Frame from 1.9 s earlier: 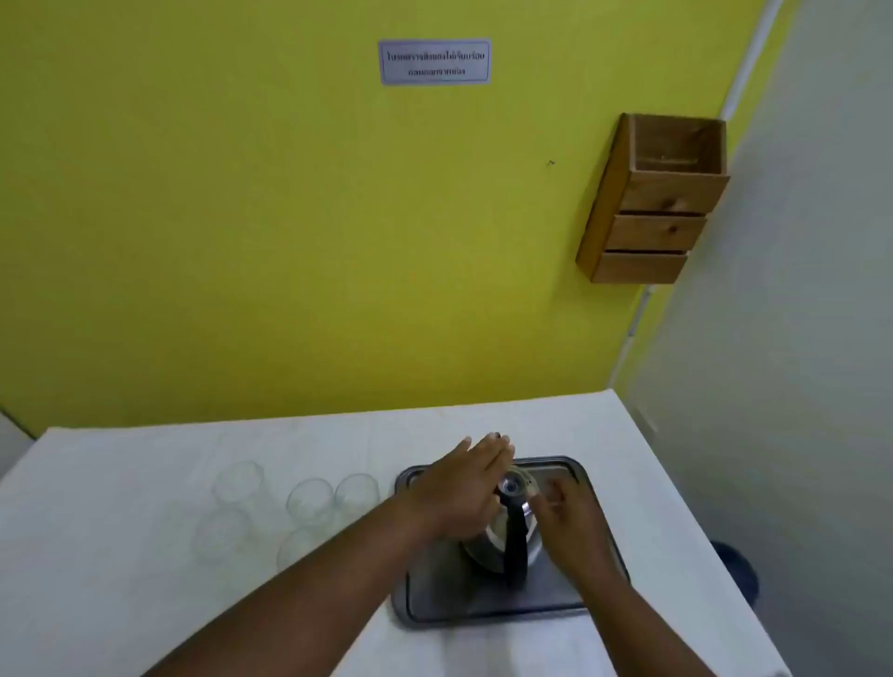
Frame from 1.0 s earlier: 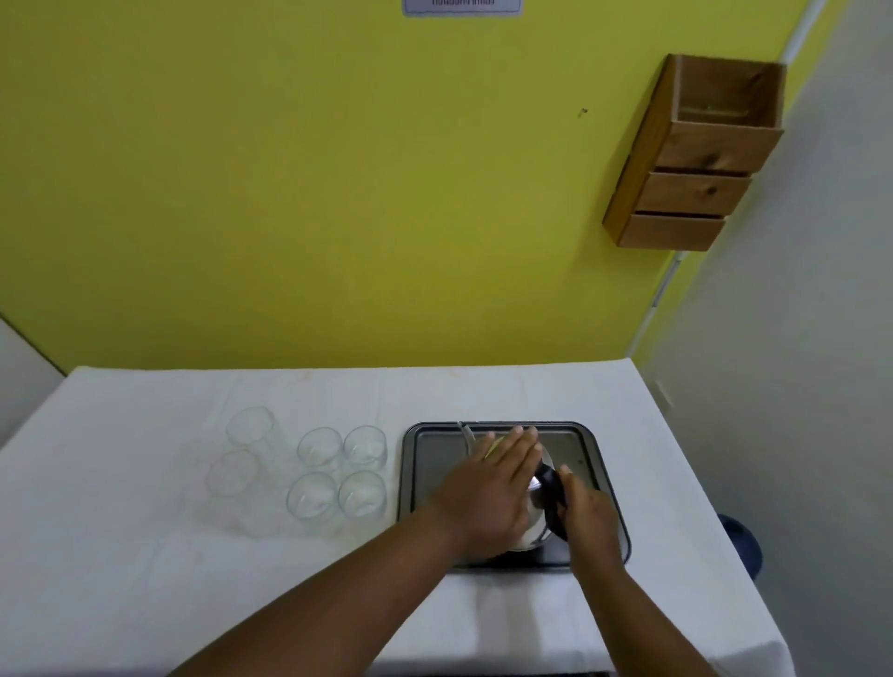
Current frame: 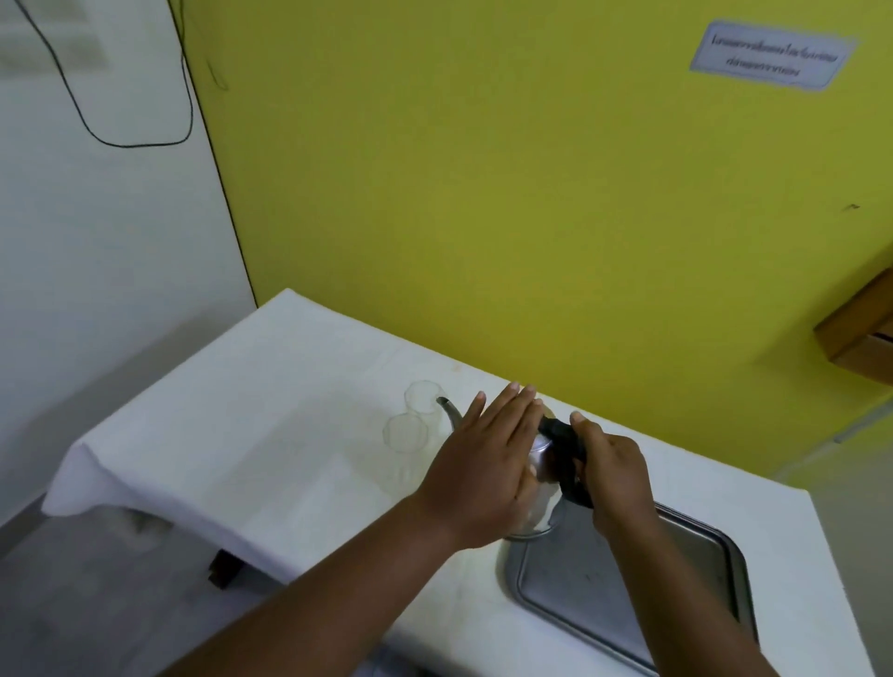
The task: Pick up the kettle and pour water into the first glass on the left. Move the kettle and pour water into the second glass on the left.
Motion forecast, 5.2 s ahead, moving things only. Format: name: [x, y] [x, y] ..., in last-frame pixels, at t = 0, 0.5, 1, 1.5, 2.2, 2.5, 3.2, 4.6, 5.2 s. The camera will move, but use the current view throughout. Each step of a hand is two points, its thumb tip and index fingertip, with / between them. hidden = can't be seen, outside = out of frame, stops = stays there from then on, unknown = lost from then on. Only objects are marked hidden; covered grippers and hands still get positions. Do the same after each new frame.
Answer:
stainless steel kettle with black handle: [522, 475] [518, 479] [533, 484] [539, 483] [548, 482] [549, 480] [551, 478] [538, 475] [507, 441]
left hand: [525, 461]/[535, 403] [506, 470]/[516, 408] [509, 472]/[519, 407] [514, 473]/[524, 403] [520, 473]/[529, 400] [523, 471]/[529, 399] [522, 469]/[529, 396] [516, 466]/[525, 398] [514, 421]/[528, 369]
right hand: [575, 414]/[565, 468] [563, 410]/[555, 472] [563, 407]/[573, 472] [567, 403]/[585, 472] [573, 398]/[581, 463] [574, 397]/[575, 465] [573, 395]/[582, 461] [567, 396]/[582, 464] [569, 389]/[573, 436]

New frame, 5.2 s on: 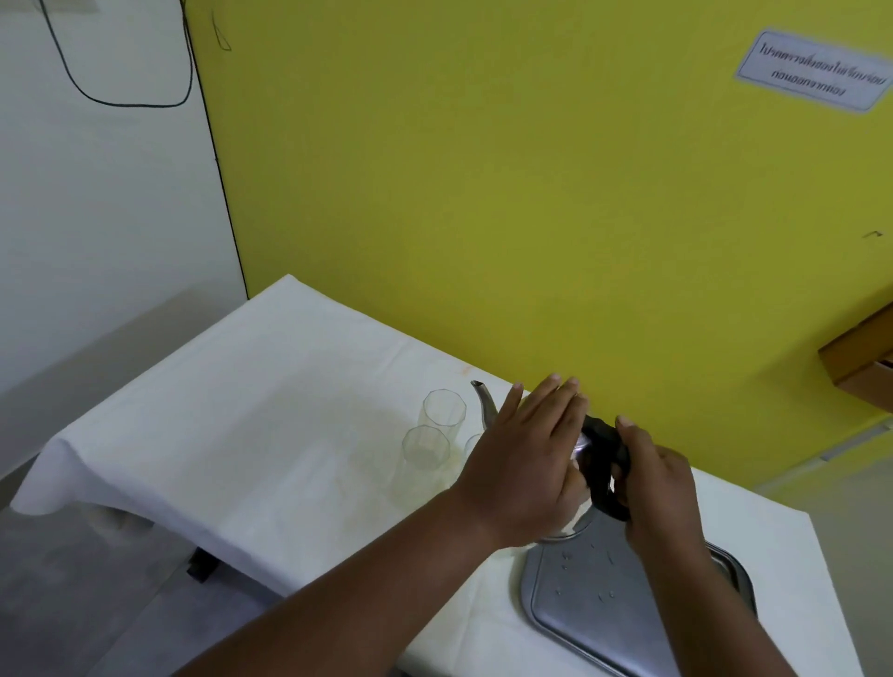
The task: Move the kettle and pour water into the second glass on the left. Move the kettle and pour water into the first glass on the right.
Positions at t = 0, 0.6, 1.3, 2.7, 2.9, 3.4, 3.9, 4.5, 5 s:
stainless steel kettle with black handle: [555, 475] [568, 459] [588, 453] [608, 460] [610, 460] [609, 458] [610, 458] [572, 472] [607, 517]
left hand: [568, 455]/[578, 396] [545, 431]/[546, 377] [557, 428]/[557, 369] [571, 434]/[571, 369] [573, 434]/[572, 370] [573, 432]/[572, 368] [572, 433]/[571, 367] [579, 449]/[593, 392] [616, 495]/[638, 423]
right hand: [619, 419]/[626, 472] [585, 374]/[607, 438] [598, 365]/[624, 430] [613, 366]/[644, 433] [614, 365]/[643, 433] [614, 364]/[644, 430] [615, 362]/[646, 429] [634, 413]/[636, 475] [685, 453]/[663, 509]

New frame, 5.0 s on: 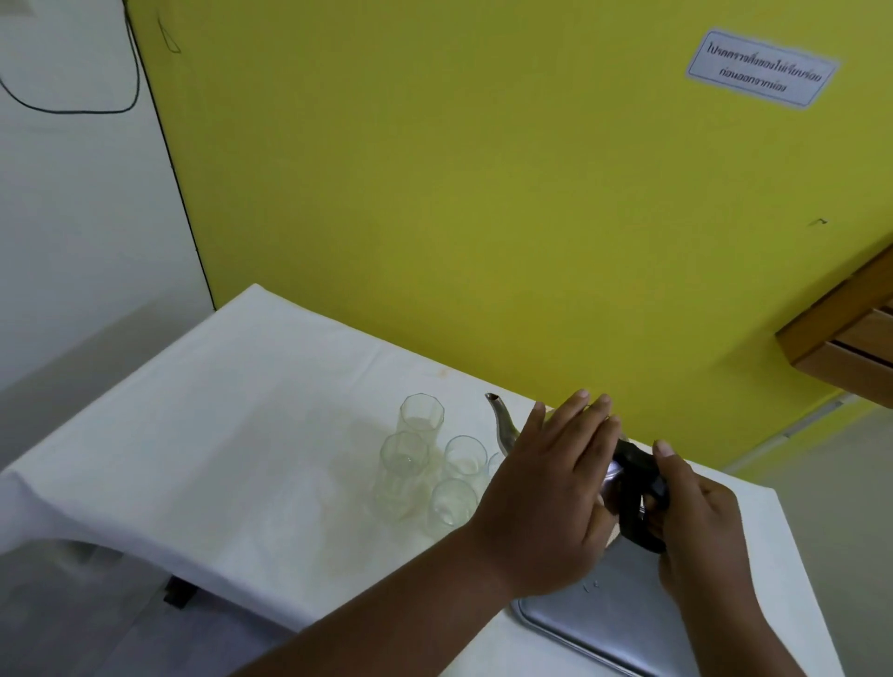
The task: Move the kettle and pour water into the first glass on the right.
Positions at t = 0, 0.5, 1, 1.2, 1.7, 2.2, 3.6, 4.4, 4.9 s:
stainless steel kettle with black handle: [586, 512] [598, 570] [605, 573] [610, 575] [616, 580] [617, 586] [592, 514] [609, 514] [613, 515]
left hand: [593, 491]/[611, 418] [564, 555]/[572, 470] [562, 558]/[570, 471] [563, 560]/[572, 474] [569, 564]/[577, 475] [571, 570]/[580, 482] [559, 483]/[562, 425] [569, 493]/[574, 423] [570, 493]/[578, 423]
right hand: [657, 443]/[639, 500] [611, 478]/[634, 553] [608, 476]/[634, 547] [611, 476]/[637, 548] [618, 480]/[640, 551] [621, 485]/[642, 557] [604, 423]/[623, 494] [615, 424]/[640, 493] [619, 425]/[641, 493]

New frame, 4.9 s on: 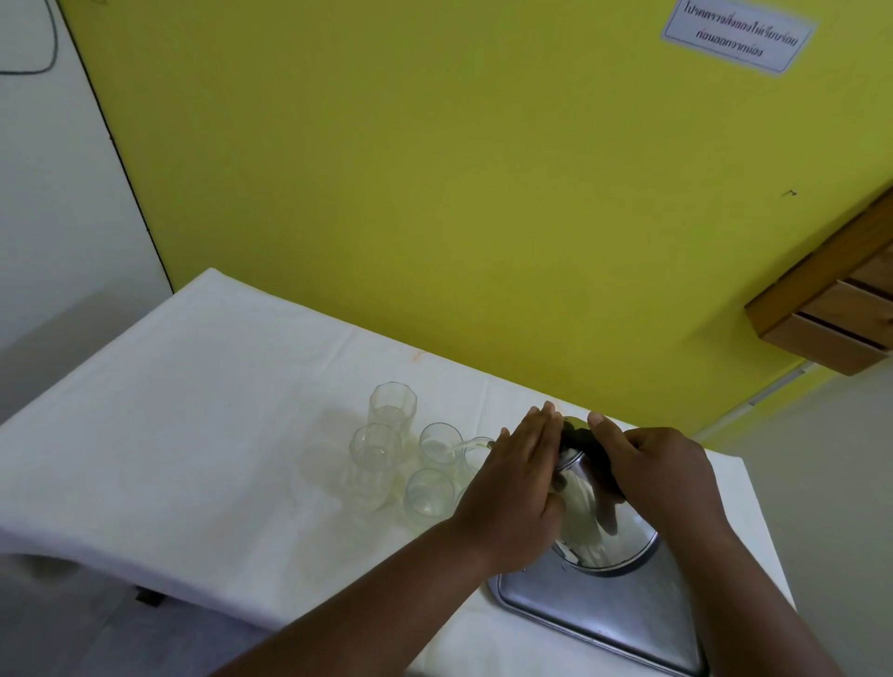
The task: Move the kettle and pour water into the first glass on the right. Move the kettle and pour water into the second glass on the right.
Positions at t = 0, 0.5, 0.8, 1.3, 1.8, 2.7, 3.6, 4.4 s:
stainless steel kettle with black handle: [590, 503] [595, 506] [588, 509] [609, 509] [623, 524] [642, 525] [643, 526] [617, 536]
left hand: [547, 482]/[554, 409] [554, 482]/[562, 410] [573, 491]/[587, 417] [602, 494]/[617, 419] [583, 505]/[582, 428] [592, 509]/[593, 430] [597, 513]/[599, 430] [608, 533]/[627, 457]
right hand: [596, 410]/[618, 478] [606, 413]/[628, 482] [634, 434]/[633, 508] [667, 437]/[665, 508] [627, 428]/[653, 499] [636, 429]/[668, 499] [641, 432]/[672, 504] [674, 478]/[660, 545]

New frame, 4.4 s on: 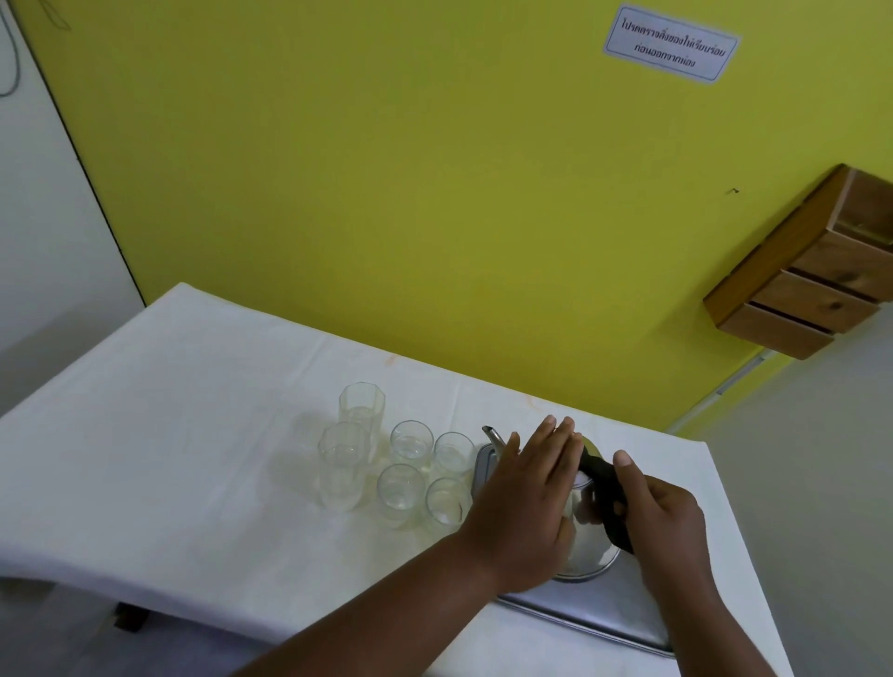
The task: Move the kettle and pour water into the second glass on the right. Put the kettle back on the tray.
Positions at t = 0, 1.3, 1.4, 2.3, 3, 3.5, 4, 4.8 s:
stainless steel kettle with black handle: [568, 510] [579, 546] [579, 545] [589, 545] [580, 548] [575, 551] [566, 562] [603, 528]
left hand: [558, 506]/[576, 436] [527, 543]/[525, 459] [527, 544]/[525, 458] [533, 544]/[530, 456] [532, 543]/[531, 457] [528, 546]/[528, 460] [583, 562]/[592, 487] [600, 552]/[632, 487]
right hand: [617, 452]/[609, 517] [557, 452]/[604, 513] [557, 450]/[604, 513] [561, 449]/[615, 509] [566, 456]/[610, 518] [561, 458]/[601, 524] [640, 523]/[605, 565] [618, 560]/[590, 548]

